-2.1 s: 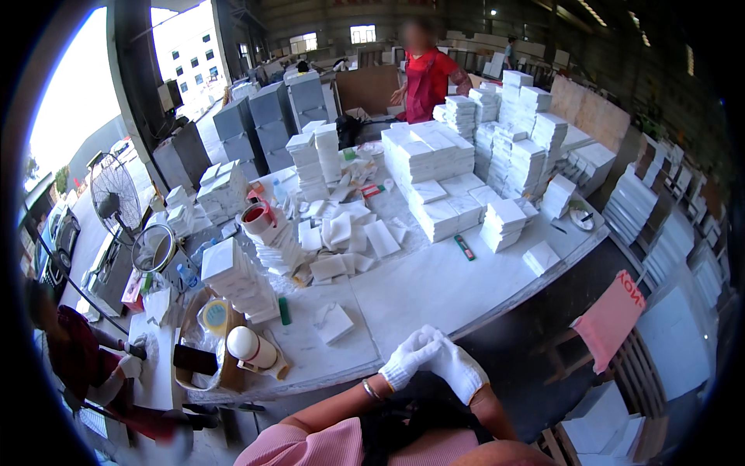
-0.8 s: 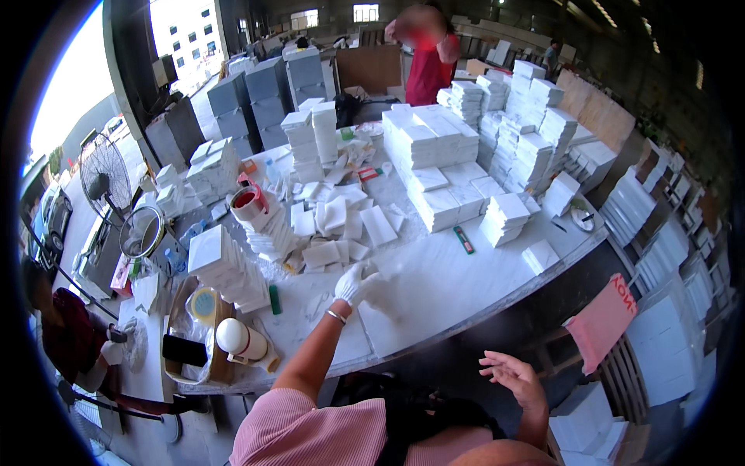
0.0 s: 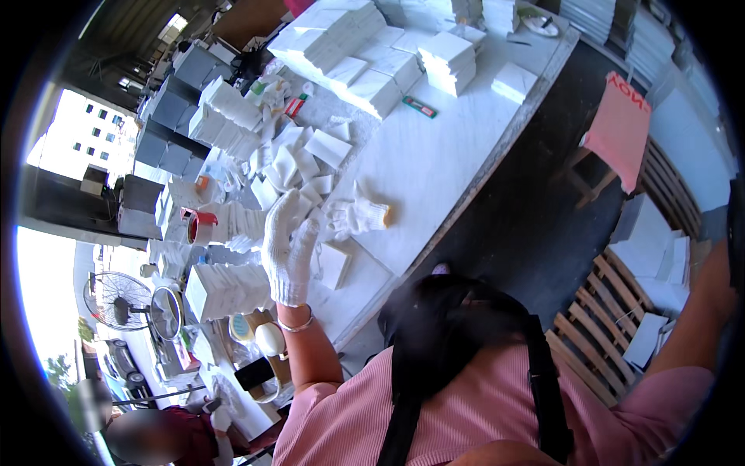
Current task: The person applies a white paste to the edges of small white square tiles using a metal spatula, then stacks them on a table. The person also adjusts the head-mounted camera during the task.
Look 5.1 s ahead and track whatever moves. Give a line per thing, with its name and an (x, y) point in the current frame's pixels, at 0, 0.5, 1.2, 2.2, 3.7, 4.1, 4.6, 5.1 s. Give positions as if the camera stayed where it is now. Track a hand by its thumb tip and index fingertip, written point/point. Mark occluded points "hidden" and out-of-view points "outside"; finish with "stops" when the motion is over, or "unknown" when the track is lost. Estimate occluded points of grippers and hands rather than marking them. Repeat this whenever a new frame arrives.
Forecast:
black waist bag: hidden hidden hidden hidden hidden (479, 330) (484, 316) (477, 299)
left hand: (321, 212)/(301, 184) (351, 231)/(337, 201) (351, 267)/(335, 241) (379, 264)/(365, 240) (402, 304)/(393, 282) (419, 313)/(409, 291) (423, 309)/(415, 287) (427, 297)/(422, 275)
right hand: (706, 210)/(663, 109) (567, 282)/(566, 267) (564, 298)/(564, 289) unknown

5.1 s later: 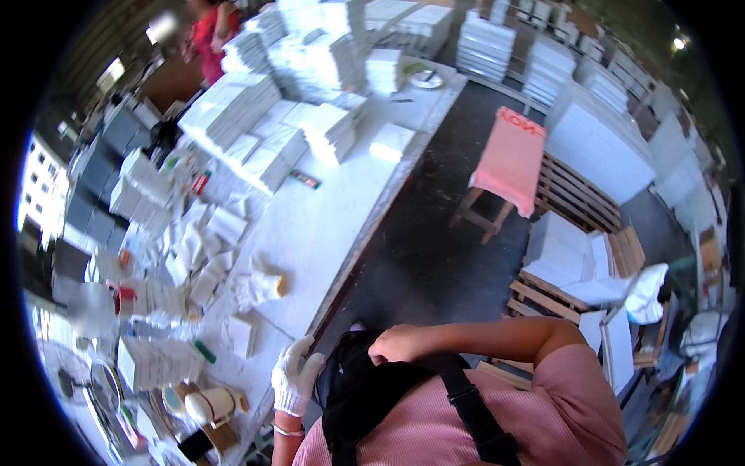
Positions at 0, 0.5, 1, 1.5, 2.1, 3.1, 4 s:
black waist bag: (370, 353) (398, 321) (430, 265) (424, 228) (455, 204) (500, 180) (526, 154)
left hand: (320, 360)/(310, 342) (360, 315)/(354, 297) (403, 233)/(401, 222) (399, 205)/(398, 198) (443, 202)/(434, 194) (483, 168)/(474, 161) (439, 173)/(433, 175)
right hand: (386, 362)/(380, 362) (406, 341)/(398, 340) (436, 283)/(430, 288) (430, 247)/(429, 253) (467, 222)/(461, 226) (511, 186)/(503, 187) (529, 154)/(524, 159)

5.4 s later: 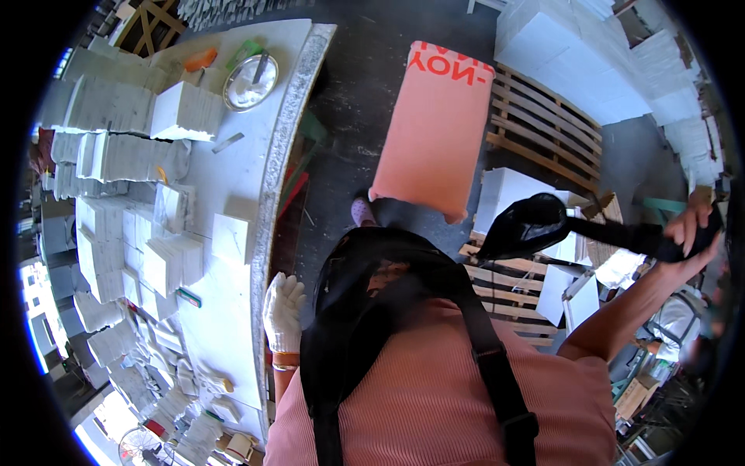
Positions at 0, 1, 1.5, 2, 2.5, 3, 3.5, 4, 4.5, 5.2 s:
black waist bag: (526, 227) (385, 96) (409, 155) (412, 161) (430, 125) (436, 123) (438, 127) (430, 122) (428, 119) (437, 120)
left hand: (272, 283)/(279, 274) (242, 284)/(251, 280) (253, 270)/(263, 267) (265, 264)/(275, 259) (281, 276)/(285, 272) (291, 287)/(291, 279) (298, 304)/(301, 299) (311, 297)/(314, 293) (315, 299)/(316, 295) (324, 293)/(324, 288)
right hand: (714, 235)/(706, 212) (366, 20)/(361, 30) (398, 134)/(411, 110) (426, 169)/(415, 127) (447, 125)/(432, 95) (454, 90)/(456, 82) (464, 141)/(478, 122) (450, 133)/(459, 114) (447, 138)/(460, 110) (467, 150)/(456, 108)

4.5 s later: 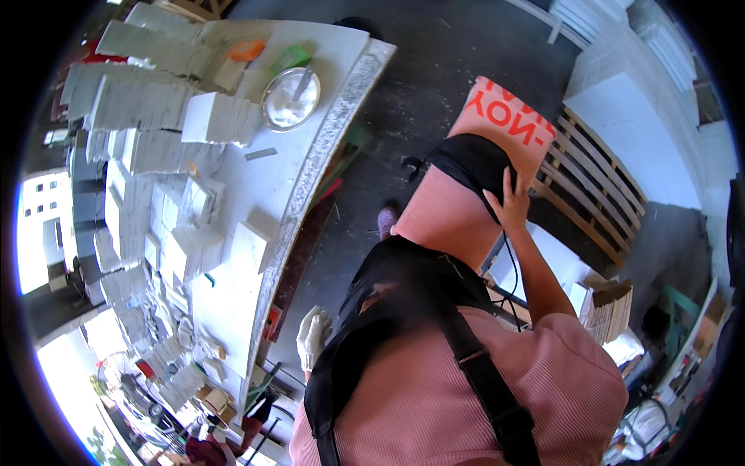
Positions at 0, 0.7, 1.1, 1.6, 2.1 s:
black waist bag: (474, 163) (483, 166) (481, 160) (367, 268) hidden
left hand: (314, 317)/(317, 309) (322, 317)/(325, 309) (323, 318)/(324, 309) (302, 332)/(304, 322) (278, 347)/(278, 341)
right hand: (486, 192)/(508, 167) (503, 207)/(505, 163) (508, 197)/(506, 152) (443, 160)/(387, 129) unknown

